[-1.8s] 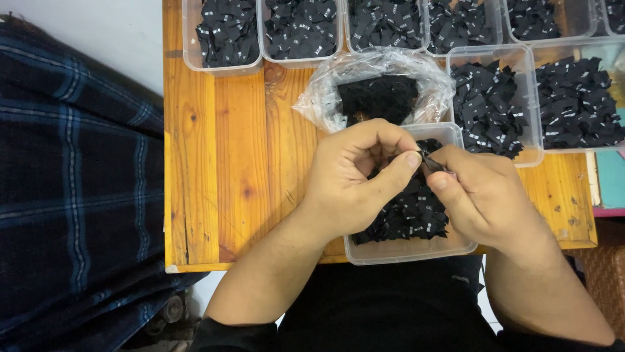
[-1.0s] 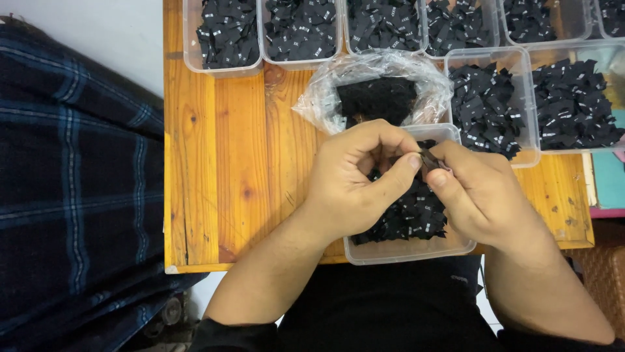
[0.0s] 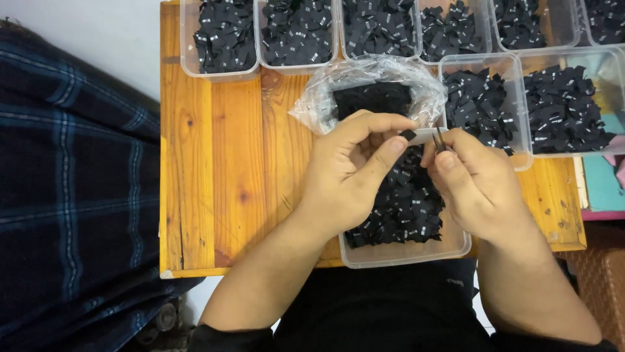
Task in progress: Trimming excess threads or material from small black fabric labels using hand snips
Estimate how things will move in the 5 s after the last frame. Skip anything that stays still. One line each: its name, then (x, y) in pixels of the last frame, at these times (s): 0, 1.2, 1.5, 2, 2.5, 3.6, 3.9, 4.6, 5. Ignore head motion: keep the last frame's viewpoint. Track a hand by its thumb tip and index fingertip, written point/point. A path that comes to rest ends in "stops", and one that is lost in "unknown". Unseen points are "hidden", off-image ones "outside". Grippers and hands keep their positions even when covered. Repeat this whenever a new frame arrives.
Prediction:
pink-handled thread snips: (442, 152) (473, 153) (478, 152) (477, 154) (475, 157) (439, 164) (436, 167) stops
small black fabric label: (408, 135) (412, 148) (420, 156) (417, 150) (420, 152) (408, 140) stops
left hand: (403, 140)/(415, 126) (413, 155)/(419, 129) (421, 165)/(420, 155) (417, 157)/(416, 146) (419, 160)/(423, 150) (404, 150)/(402, 136) stops
right hand: (444, 153)/(427, 167) (428, 153)/(432, 152) (431, 153)/(437, 154) (431, 155)/(435, 149) (432, 154)/(435, 153) (422, 170)/(410, 156) (421, 170)/(410, 159) (420, 173)/(410, 167) (420, 173)/(413, 170)

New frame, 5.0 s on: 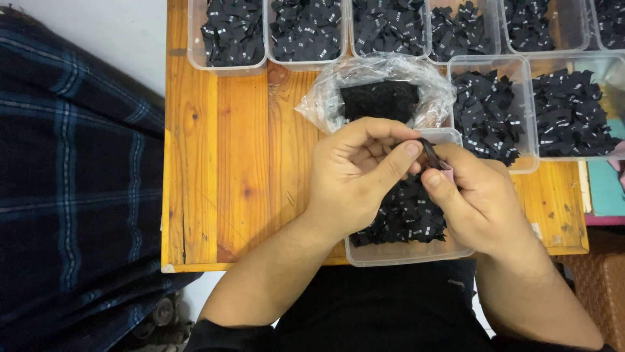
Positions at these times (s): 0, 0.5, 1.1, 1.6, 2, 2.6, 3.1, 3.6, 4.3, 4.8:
left hand: (416, 149)/(417, 137) (417, 150)/(418, 138) (416, 151)/(418, 138) (415, 151)/(416, 139) (418, 153)/(419, 139) (418, 155)/(418, 146) (421, 155)/(422, 150) stops
right hand: (430, 172)/(421, 170) (432, 173)/(421, 170) (434, 178)/(421, 177) (433, 177)/(420, 177) (432, 178)/(423, 178) (432, 178)/(428, 184) stops

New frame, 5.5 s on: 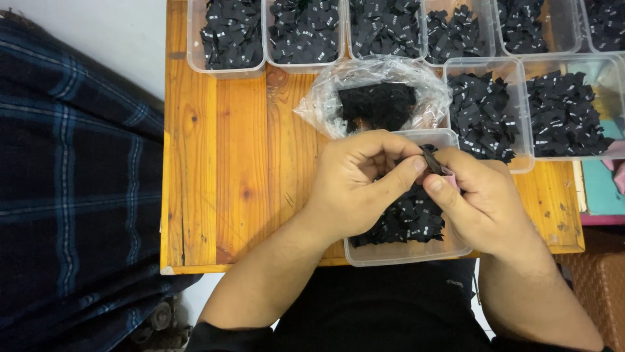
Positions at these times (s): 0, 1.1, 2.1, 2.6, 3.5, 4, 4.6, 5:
pink-handled thread snips: (444, 175) (428, 148) (489, 107) (519, 89) (526, 98) (517, 97) (481, 122) (467, 122)
small black fabric label: (420, 154) (405, 130) (381, 102) (313, 45) hidden hidden hidden hidden
small black fabric label: hidden hidden hidden hidden hidden hidden (405, 137) (415, 128)
left hand: (421, 162)/(421, 163) (405, 136)/(405, 144) (371, 110)/(384, 97) (309, 59)/(313, 42) (350, 163)/(381, 160) (348, 156)/(356, 165) (392, 147)/(395, 145) (400, 139)/(408, 133)
right hand: (431, 178)/(431, 185) (414, 152)/(429, 167) (468, 117)/(467, 113) (520, 83)/(511, 61) (549, 97)/(500, 90) (540, 101)/(491, 90) (460, 132)/(452, 125) (427, 125)/(427, 121)

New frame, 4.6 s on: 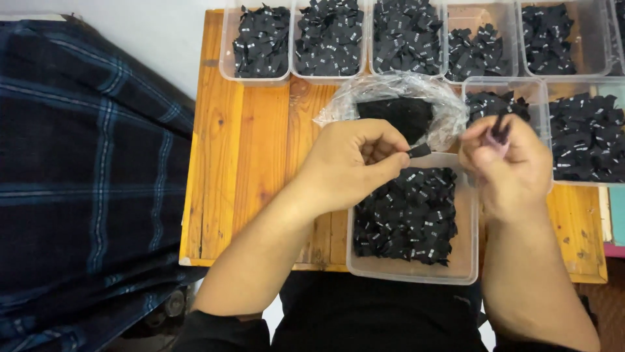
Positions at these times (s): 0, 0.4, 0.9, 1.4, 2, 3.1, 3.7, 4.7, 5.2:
pink-handled thread snips: (498, 140) (483, 139) (469, 128) (485, 128) (437, 133) (434, 134) (434, 137) stops
small black fabric label: (419, 151) (430, 142) (425, 125) (415, 114) (417, 115) (417, 117) (416, 122) (420, 128) (420, 128)
left hand: (406, 159)/(409, 157) (415, 152)/(422, 147) (424, 136)/(427, 124) (410, 125)/(413, 119) (414, 123)/(418, 116) (413, 125)/(417, 119) (415, 129)/(419, 122) (419, 135)/(422, 131) (419, 135)/(422, 131)
right hand: (476, 149)/(468, 141) (443, 140)/(443, 136) (431, 123)/(434, 125) (497, 124)/(453, 116) (438, 136)/(433, 147) (437, 135)/(437, 159) (437, 142)/(432, 152) stops

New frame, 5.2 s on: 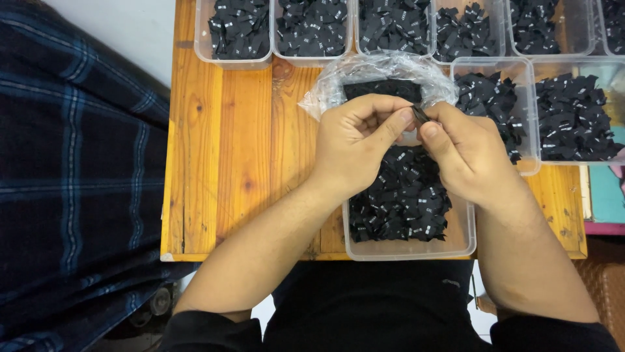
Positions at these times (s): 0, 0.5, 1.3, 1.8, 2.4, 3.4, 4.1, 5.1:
left hand: (410, 115)/(414, 111) (410, 115)/(413, 111) (410, 115)/(411, 113) (409, 108)/(413, 105) (411, 109)/(414, 105) (403, 108)/(397, 102) (406, 110)/(404, 102) (410, 114)/(414, 107)

